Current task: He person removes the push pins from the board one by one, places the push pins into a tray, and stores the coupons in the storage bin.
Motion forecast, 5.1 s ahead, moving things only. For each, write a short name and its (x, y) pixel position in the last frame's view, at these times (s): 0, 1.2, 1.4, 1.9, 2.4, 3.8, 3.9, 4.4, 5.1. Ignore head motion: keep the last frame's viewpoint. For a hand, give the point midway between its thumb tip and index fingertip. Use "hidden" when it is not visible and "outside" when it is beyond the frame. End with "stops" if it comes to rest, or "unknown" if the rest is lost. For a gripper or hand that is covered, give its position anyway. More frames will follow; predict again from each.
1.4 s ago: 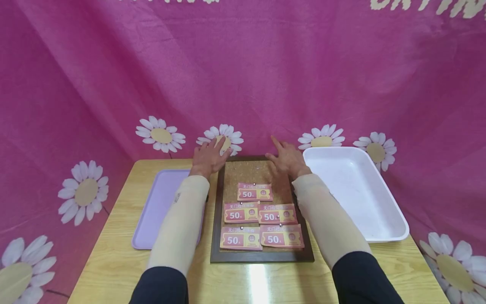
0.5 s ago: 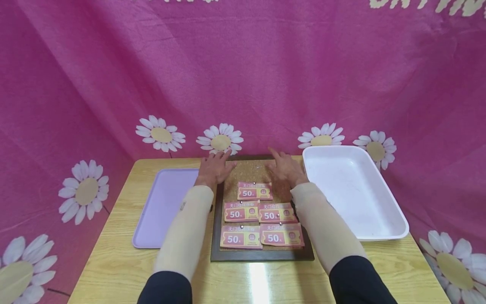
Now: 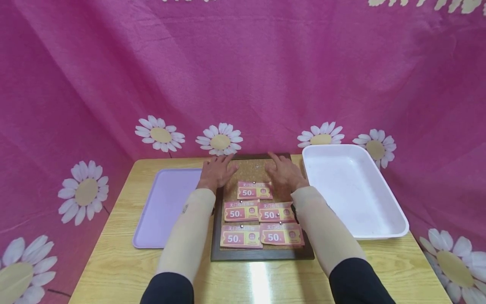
left hand: (239, 159) (245, 170) (246, 172) (250, 175) (253, 177) (256, 180) stops
right hand: (269, 158) (268, 175) (267, 177) (268, 181) (267, 182) stops

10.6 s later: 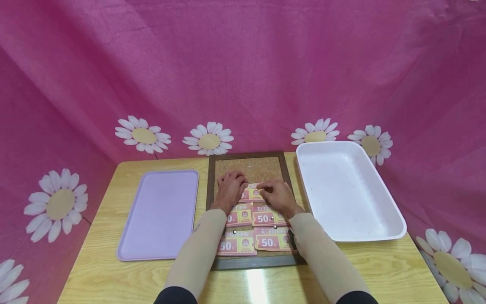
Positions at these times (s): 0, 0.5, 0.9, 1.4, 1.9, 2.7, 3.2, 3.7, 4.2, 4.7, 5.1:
pink and yellow coupon: (250, 193) (250, 193) (250, 193) (250, 192) (251, 188) (252, 182) (254, 179) (260, 174) (268, 172) (275, 170) (282, 169)
left hand: (250, 182) (250, 182) (250, 182) (250, 180) (247, 177) (241, 175) (239, 176) (235, 176) (227, 175) (221, 174) (215, 174)
right hand: (261, 187) (261, 187) (261, 187) (261, 188) (264, 185) (267, 177) (270, 174) (275, 168) (284, 165) (291, 163) (297, 162)

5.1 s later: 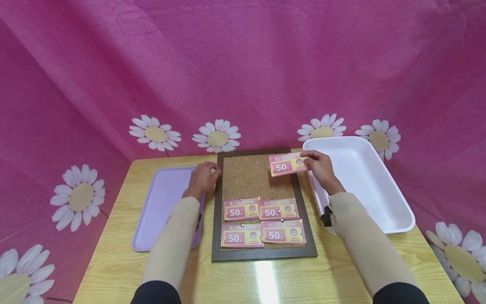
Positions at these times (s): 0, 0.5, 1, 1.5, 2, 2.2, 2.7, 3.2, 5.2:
pink and yellow coupon: (289, 164) (296, 164) (300, 163) (305, 163) (310, 164) (314, 164) (321, 166) (325, 166) (329, 176)
small metal push pin: (213, 171) (208, 173) (203, 174) (198, 175) (192, 177) hidden hidden hidden hidden
left hand: (224, 170) (218, 172) (213, 173) (208, 174) (202, 177) (201, 177) (198, 180) (197, 183) (197, 186)
right hand: (304, 157) (311, 158) (315, 157) (320, 158) (325, 159) (329, 159) (335, 162) (338, 163) (343, 175)

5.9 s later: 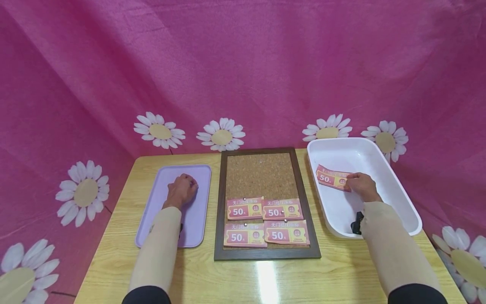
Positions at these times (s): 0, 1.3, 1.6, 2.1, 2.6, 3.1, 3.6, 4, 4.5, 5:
left hand: (200, 185) (202, 174) (201, 171) (204, 168) (207, 165) (211, 164) unknown
right hand: (347, 180) (347, 165) (343, 162) (336, 160) (328, 158) unknown

